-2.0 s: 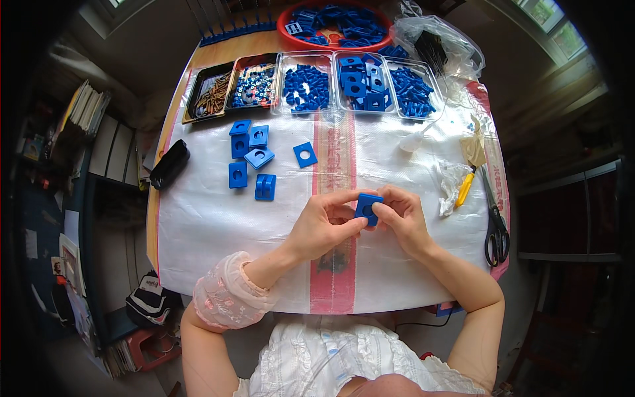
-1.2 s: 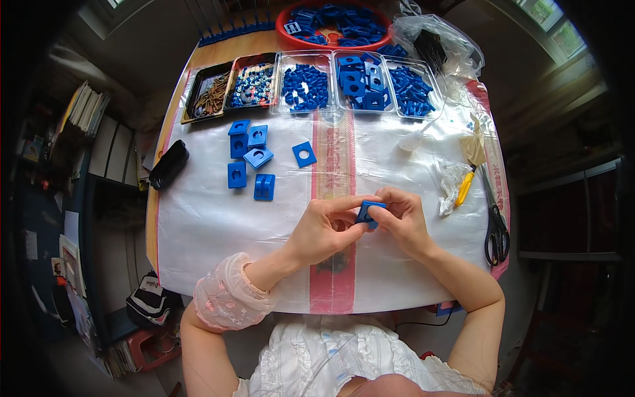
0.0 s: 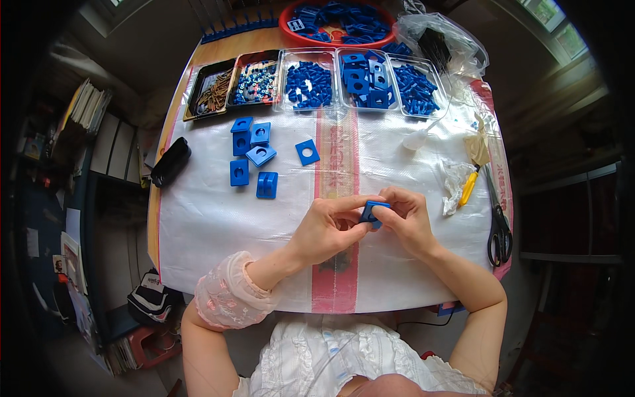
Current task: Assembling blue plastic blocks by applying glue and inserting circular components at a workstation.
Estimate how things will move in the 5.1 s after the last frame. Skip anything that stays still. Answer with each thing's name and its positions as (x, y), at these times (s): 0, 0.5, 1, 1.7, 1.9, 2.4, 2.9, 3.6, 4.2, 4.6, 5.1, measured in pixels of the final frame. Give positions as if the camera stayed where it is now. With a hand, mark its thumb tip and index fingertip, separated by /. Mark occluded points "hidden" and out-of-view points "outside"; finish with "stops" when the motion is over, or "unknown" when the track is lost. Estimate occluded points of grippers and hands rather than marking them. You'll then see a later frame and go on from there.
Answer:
blue assembled block with round hole: (375, 212) (375, 214) (375, 214) (375, 214) (375, 214) (374, 211) (366, 199) (372, 210) (370, 208) (370, 209) (367, 205)
left hand: (366, 227)/(380, 200) (367, 227)/(380, 199) (366, 228)/(381, 200) (363, 230)/(381, 204) (362, 231)/(381, 203) (366, 227)/(379, 197) (363, 214)/(370, 187) (366, 223)/(375, 194) (366, 220)/(374, 193) (367, 222)/(375, 194) (364, 218)/(371, 191)
right hand: (375, 209)/(373, 211) (375, 210)/(373, 211) (375, 211)/(373, 211) (370, 214)/(374, 213) (369, 215)/(374, 213) (373, 205)/(371, 209) (375, 199)/(368, 203) (387, 189)/(376, 209) (386, 188)/(377, 206) (386, 190)/(378, 208) (380, 195)/(375, 203)

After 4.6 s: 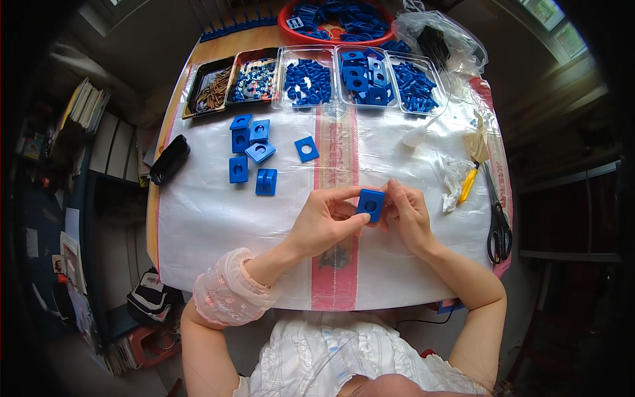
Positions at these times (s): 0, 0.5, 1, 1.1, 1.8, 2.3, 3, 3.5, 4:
left hand: (366, 218)/(375, 191) (364, 214)/(371, 187) (360, 204)/(371, 188) stops
right hand: (385, 186)/(377, 205) (379, 192)/(375, 200) (377, 196)/(373, 202) (377, 196)/(372, 202) (373, 202)/(370, 197) (377, 192)/(370, 201) (383, 186)/(374, 200) stops

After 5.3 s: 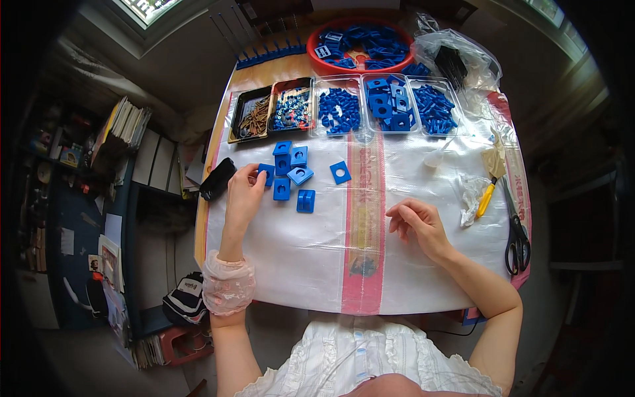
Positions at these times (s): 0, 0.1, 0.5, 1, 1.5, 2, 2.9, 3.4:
blue ridged block: (306, 200) (306, 200) (306, 200) (306, 200) (306, 201) (331, 204) stops
flat blue plate with round hole: (340, 173) (340, 173) (340, 173) (340, 173) (340, 173) (340, 173) (377, 199) (388, 205)
left hand: (263, 173)/(260, 164) (262, 172)/(258, 164) (255, 173)/(257, 167) (255, 178)/(255, 170) (300, 210)/(304, 190) (325, 216)/(326, 196) (376, 205)/(372, 199) (392, 211)/(390, 209)
right hand: (402, 207)/(390, 216) (402, 207)/(389, 216) (401, 208)/(389, 217) (400, 209)/(388, 218) (400, 210)/(388, 219) (401, 210)/(388, 219) (406, 202)/(400, 197) (404, 205)/(400, 210)

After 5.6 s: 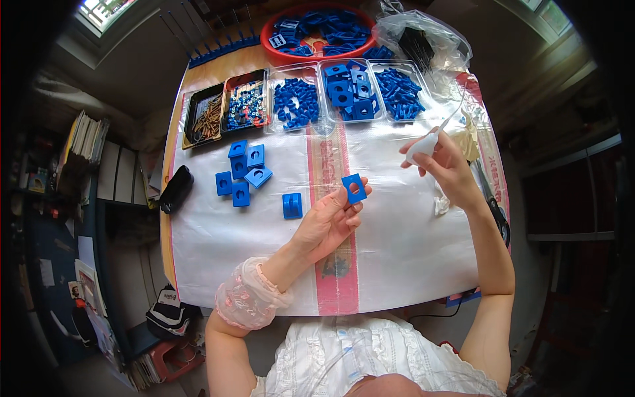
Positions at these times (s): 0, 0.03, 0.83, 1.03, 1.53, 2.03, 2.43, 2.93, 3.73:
white glue bottle with thin nozzle: (422, 148) (423, 149) (440, 153) (431, 159) (433, 165) (433, 167) (432, 167) (431, 168) (437, 160)
right hand: (414, 150)/(414, 141) (416, 155)/(415, 146) (448, 146)/(441, 150) (437, 151)/(431, 158) (439, 155)/(438, 165) (438, 156)/(438, 167) (438, 156)/(436, 168) (436, 156)/(434, 168) (445, 148)/(444, 160)

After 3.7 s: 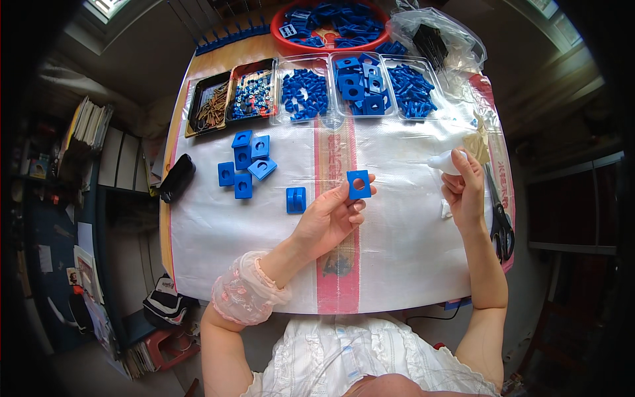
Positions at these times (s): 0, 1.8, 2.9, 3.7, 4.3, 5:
flat blue plate with round hole: (358, 184) (358, 183) (352, 177) stops
left hand: (346, 181)/(370, 178) (342, 179)/(358, 185) (334, 174)/(354, 177) stops

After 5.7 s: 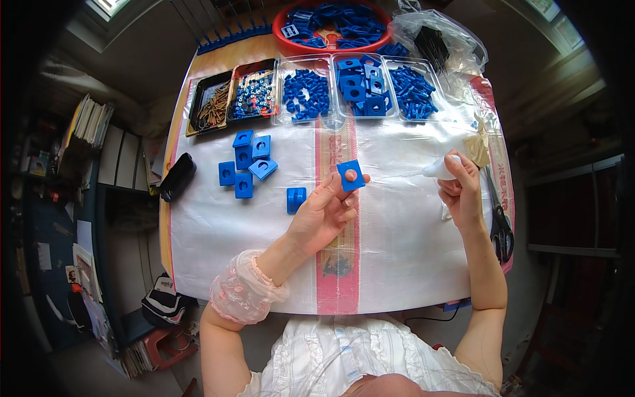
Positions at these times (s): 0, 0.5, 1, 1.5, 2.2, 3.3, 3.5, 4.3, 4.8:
white glue bottle with thin nozzle: (443, 169) (443, 169) (444, 167) (434, 174) (432, 175) (432, 174) (432, 174) (437, 170) (464, 140)
right hand: (449, 157)/(449, 167) (448, 156)/(448, 166) (449, 156)/(450, 167) (441, 161)/(438, 170) (437, 163)/(430, 171) (437, 163)/(433, 171) (437, 162)/(433, 172) (447, 158)/(441, 165) (472, 148)/(459, 136)

